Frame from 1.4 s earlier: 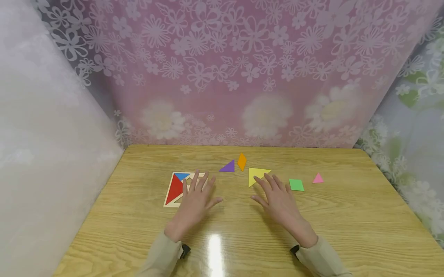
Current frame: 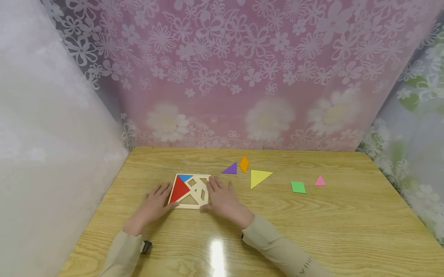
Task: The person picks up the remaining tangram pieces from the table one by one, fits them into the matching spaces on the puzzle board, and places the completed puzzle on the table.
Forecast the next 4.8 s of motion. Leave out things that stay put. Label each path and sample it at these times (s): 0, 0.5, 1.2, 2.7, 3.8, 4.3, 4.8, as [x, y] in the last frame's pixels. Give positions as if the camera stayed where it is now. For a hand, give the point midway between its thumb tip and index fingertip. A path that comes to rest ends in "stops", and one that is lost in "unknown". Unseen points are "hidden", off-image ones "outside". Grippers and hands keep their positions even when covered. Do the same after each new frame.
wooden tangram puzzle board: [189, 191] [190, 192] [195, 193] [203, 195] [209, 196] [212, 197] [216, 197]
left hand: [181, 193] [181, 194] [186, 195] [194, 198] [200, 199] [204, 200] [207, 200]
right hand: [208, 194] [209, 195] [214, 197] [223, 199] [228, 201] [232, 202] [235, 202]

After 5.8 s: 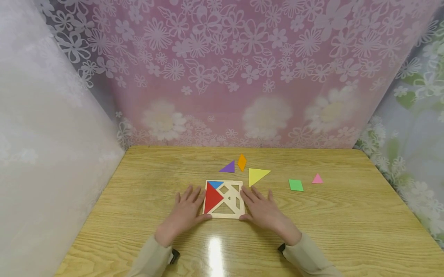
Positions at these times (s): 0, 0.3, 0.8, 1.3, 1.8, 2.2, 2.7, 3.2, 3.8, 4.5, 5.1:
wooden tangram puzzle board: [224, 199] [227, 200] [233, 201] [237, 202] [240, 202] stops
large yellow triangle piece: [257, 175] [257, 175] [257, 175] [257, 175] [257, 175] [257, 175] [257, 175] [257, 175] [259, 177] [264, 181] [269, 184]

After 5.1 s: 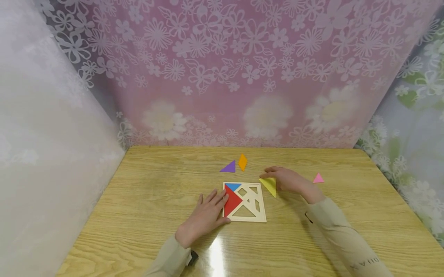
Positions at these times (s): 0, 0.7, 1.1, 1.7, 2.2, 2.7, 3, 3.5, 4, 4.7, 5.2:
large yellow triangle piece: [270, 184] [275, 189] [276, 190] [280, 190] [279, 189] [272, 192] [268, 195] [255, 200] [250, 205] [244, 210] [244, 211]
right hand: [275, 179] [279, 185] [283, 186] [287, 184] [285, 182] [278, 185] [273, 188] [262, 194] [255, 200] [250, 204] [250, 205]

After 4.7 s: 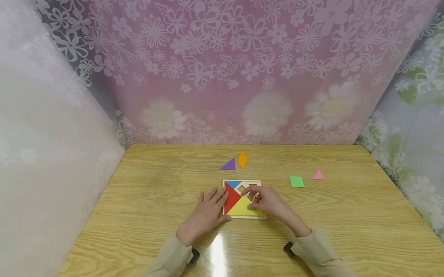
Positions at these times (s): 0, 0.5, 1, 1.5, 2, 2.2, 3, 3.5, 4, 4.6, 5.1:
orange parallelogram piece: [242, 159] [242, 159] [242, 159] [242, 159] [242, 159] [242, 159] [242, 159] [242, 160] [243, 160] [240, 166] [248, 168]
right hand: [250, 202] [250, 203] [249, 205] [250, 205] [254, 195] [259, 185] [252, 161] [244, 161] [245, 165] [246, 168] [250, 166]

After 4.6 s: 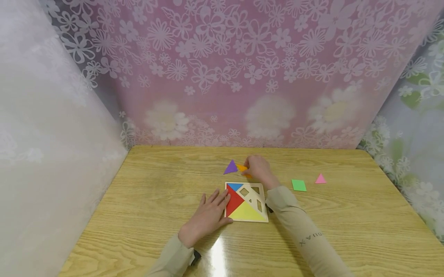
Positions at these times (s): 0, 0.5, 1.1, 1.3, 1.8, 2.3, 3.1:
orange parallelogram piece: [243, 168] [250, 170] [259, 177] [261, 180] [264, 184] [263, 188] [261, 198]
right hand: [248, 171] [252, 169] [258, 172] [259, 174] [262, 177] [262, 179] [261, 187]

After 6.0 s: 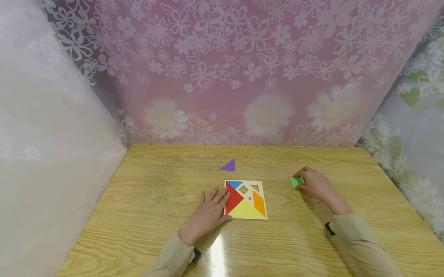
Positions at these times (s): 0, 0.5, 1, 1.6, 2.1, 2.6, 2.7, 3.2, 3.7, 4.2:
green square piece: [298, 182] [296, 183] [286, 181] [268, 181] [251, 184] [244, 190] stops
right hand: [298, 183] [296, 179] [288, 175] [271, 175] [255, 179] [249, 186] [249, 188] [249, 188] [248, 189] [245, 178]

